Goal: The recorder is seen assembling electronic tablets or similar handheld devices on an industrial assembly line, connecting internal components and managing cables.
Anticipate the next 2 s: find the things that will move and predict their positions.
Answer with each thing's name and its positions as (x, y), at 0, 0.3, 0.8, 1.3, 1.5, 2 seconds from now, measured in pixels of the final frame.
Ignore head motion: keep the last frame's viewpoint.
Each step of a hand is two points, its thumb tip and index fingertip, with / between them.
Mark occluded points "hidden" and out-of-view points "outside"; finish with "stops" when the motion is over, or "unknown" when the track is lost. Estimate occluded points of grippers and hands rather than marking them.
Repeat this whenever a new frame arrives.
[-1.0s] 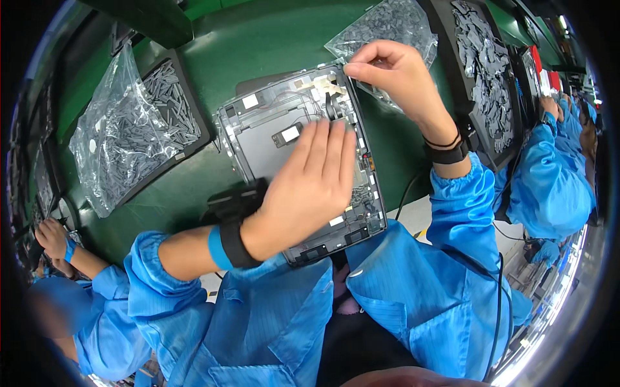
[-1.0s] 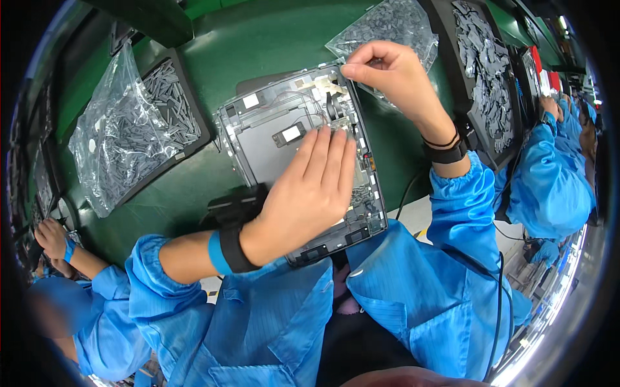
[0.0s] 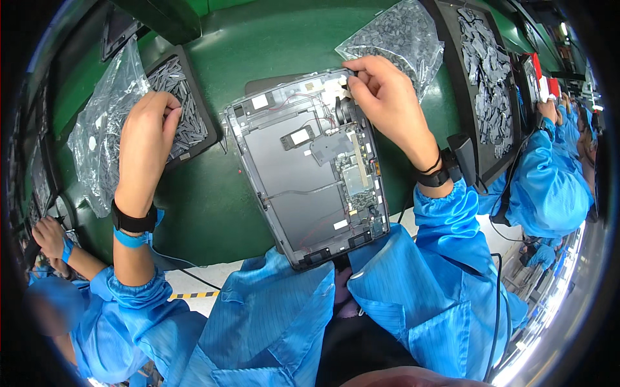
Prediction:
small gray plastic strip: hidden hidden (187, 84) (214, 74) stops
left hand: (174, 111)/(172, 102) (181, 103)/(178, 98) (180, 100)/(174, 93) (172, 106)/(166, 108) (166, 103)/(160, 102) (272, 124)/(267, 121)

